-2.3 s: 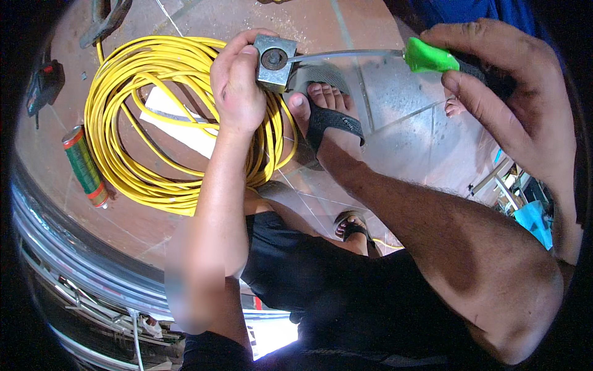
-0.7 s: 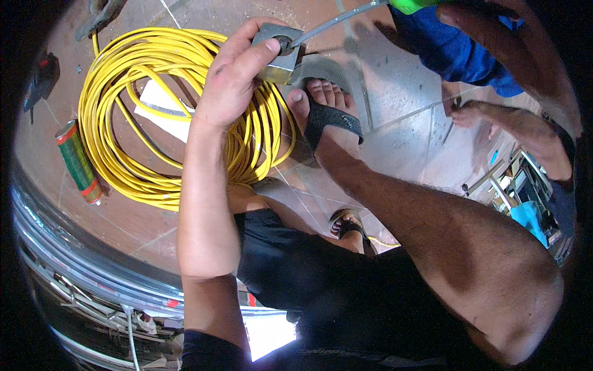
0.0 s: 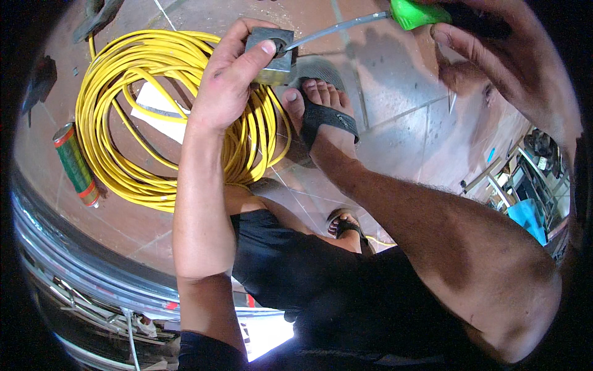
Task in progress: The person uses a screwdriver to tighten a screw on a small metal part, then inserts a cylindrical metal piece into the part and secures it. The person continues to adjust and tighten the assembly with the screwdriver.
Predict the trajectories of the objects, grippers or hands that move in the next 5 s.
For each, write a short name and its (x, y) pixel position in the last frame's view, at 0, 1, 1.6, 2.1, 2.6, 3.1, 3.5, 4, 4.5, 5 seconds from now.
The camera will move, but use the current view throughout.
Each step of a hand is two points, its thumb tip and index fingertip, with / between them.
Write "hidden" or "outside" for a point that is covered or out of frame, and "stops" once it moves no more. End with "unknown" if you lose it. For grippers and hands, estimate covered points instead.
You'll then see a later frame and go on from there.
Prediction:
square metal block with round insert: (271, 54) (276, 69) (261, 75) (262, 72) (265, 69) (271, 68) (272, 68) stops
green and black screwdriver: (396, 13) (422, 50) (424, 60) (395, 59) (389, 48) (400, 60) (400, 60) (400, 64) (401, 74) (399, 84)
left hand: (271, 43)/(277, 32) (275, 58)/(280, 44) (249, 80)/(277, 47) (249, 70)/(277, 46) (258, 61)/(279, 40) (269, 56)/(276, 38) (270, 53)/(276, 37) stops
right hand: (462, 62)/(444, 16) (464, 75)/(450, 26) (453, 93)/(441, 45) (449, 90)/(432, 44) (442, 82)/(421, 39) (450, 88)/(429, 43) (448, 90)/(426, 46) (435, 90)/(407, 51) (438, 102)/(425, 64) (437, 113)/(429, 83)

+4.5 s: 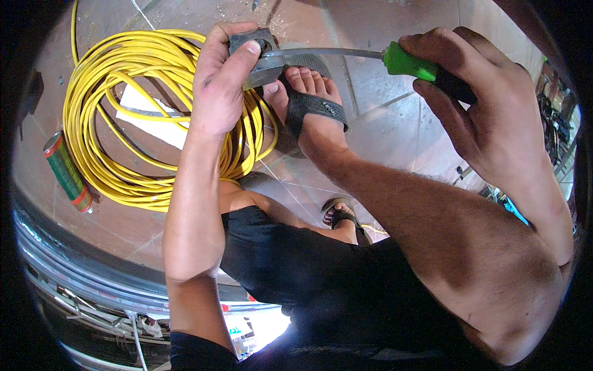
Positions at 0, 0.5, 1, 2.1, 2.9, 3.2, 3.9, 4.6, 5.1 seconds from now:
square metal block with round insert: (257, 58) (257, 57) (251, 56) (256, 55) (261, 57) (261, 56) (258, 56) (250, 64) (250, 73)
green and black screwdriver: (387, 57) (387, 68) (397, 68) (354, 25) (370, 62) (371, 63) (417, 17) (391, 81) (393, 104)
left hand: (249, 44)/(256, 27) (246, 42)/(256, 27) (202, 32)/(249, 27) (205, 30)/(253, 27) (227, 36)/(252, 30) (231, 34)/(251, 29) (226, 33)/(255, 27) (202, 37)/(243, 33) (170, 53)/(248, 40)
right hand: (430, 86)/(413, 45) (429, 98)/(419, 66) (435, 97)/(424, 65) (432, 63)/(407, 23) (426, 93)/(401, 53) (422, 97)/(399, 59) (475, 59)/(459, 18) (404, 107)/(405, 84) (406, 122)/(404, 107)

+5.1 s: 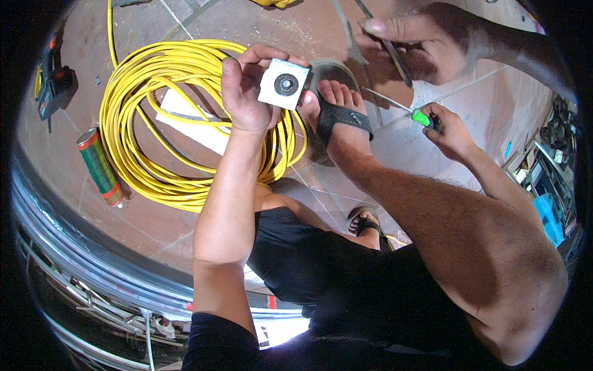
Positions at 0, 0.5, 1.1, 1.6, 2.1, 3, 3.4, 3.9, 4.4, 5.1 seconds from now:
left hand: (212, 63)/(282, 55) (220, 62)/(284, 55) (228, 69)/(288, 62) (226, 67)/(288, 62) (230, 65)/(290, 60) (230, 61)/(290, 55) (235, 59)/(294, 56) (230, 54)/(288, 52) (228, 54)/(286, 51) (226, 55)/(285, 50)

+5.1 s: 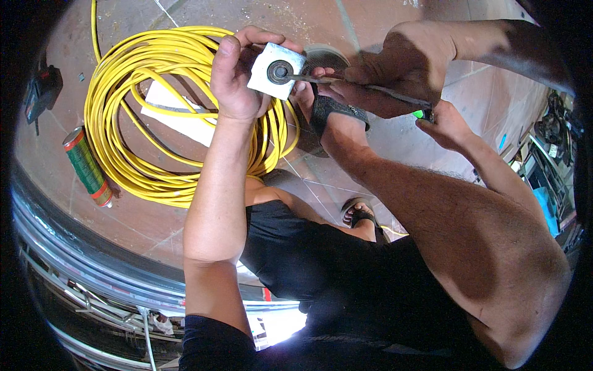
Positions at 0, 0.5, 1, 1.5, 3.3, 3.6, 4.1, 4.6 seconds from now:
green and black screwdriver: (416, 112) (419, 111) (412, 108) (417, 115) (415, 112) (406, 96) (397, 90) (404, 92)
left hand: (212, 41)/(277, 36) (215, 40)/(277, 35) (216, 40)/(278, 35) (215, 40)/(278, 35) (217, 38)/(278, 36) (222, 23)/(276, 27) (223, 27)/(271, 26) (235, 27)/(265, 29)
right hand: (421, 123)/(420, 108) (420, 123)/(419, 108) (420, 124)/(419, 108) (421, 123)/(420, 109) (418, 123)/(416, 108) (411, 105)/(409, 90) (401, 102)/(404, 90) (394, 102)/(405, 93)

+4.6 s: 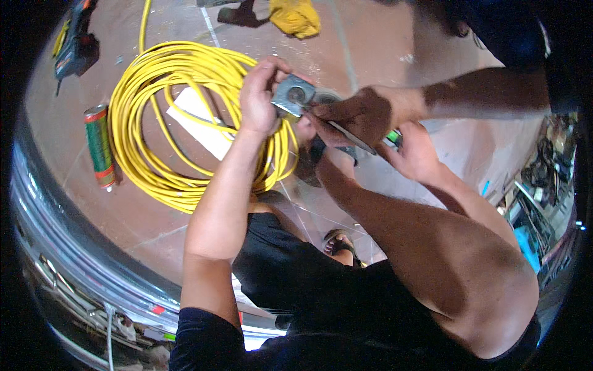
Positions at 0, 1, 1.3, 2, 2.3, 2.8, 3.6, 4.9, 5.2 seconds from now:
square metal block with round insert: (294, 96) (301, 108) (301, 105) (302, 104) (302, 104) (319, 122) (325, 112) (284, 105) (284, 104)
green and black screwdriver: (391, 135) (379, 131) stops
thin metal rod: (341, 130) (359, 74) (331, 75) (320, 62) (315, 65) (318, 65) (297, 77) (230, 78) (230, 78)
left hand: (264, 60)/(287, 67) (278, 72)/(299, 77) (280, 74)/(301, 76) (283, 72)/(305, 76) (285, 69)/(305, 74) (327, 103)/(329, 104) (327, 90)/(319, 99) (234, 74)/(270, 87) (233, 74)/(272, 82)
right hand: (382, 143)/(392, 136) (350, 91)/(339, 89) (321, 67)/(330, 71) (308, 45)/(317, 50) (297, 51)/(313, 55) (290, 86)/(309, 73) (316, 138)/(318, 84) (295, 121)/(284, 85) (295, 117)/(288, 82)

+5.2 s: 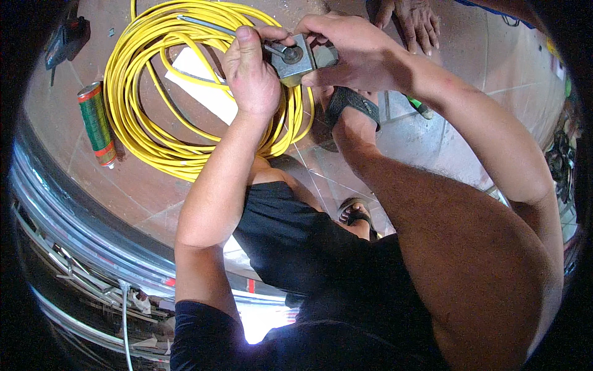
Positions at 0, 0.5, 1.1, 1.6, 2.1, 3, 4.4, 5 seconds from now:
square metal block with round insert: (297, 59) (305, 60) (309, 61) (305, 64) stops
green and black screwdriver: (410, 100) (410, 100) (410, 100) (411, 90) (411, 90) (411, 84) (383, 41) (379, 41)
thin metal rod: (233, 34) (243, 32) (256, 25) (246, 25) (247, 26) (248, 30) (243, 29) (256, 28)
left hand: (235, 27)/(282, 35) (266, 33)/(286, 45) (283, 30)/(296, 48) (262, 30)/(290, 43) (267, 31)/(296, 42) (265, 33)/(294, 50) (263, 33)/(292, 46) (274, 28)/(298, 43)
right hand: (310, 74)/(302, 36) (317, 76)/(306, 41) (415, 103)/(425, 75) (418, 114)/(424, 97) (418, 113)/(424, 97) (417, 110)/(422, 93) (421, 51)/outside (416, 48)/outside

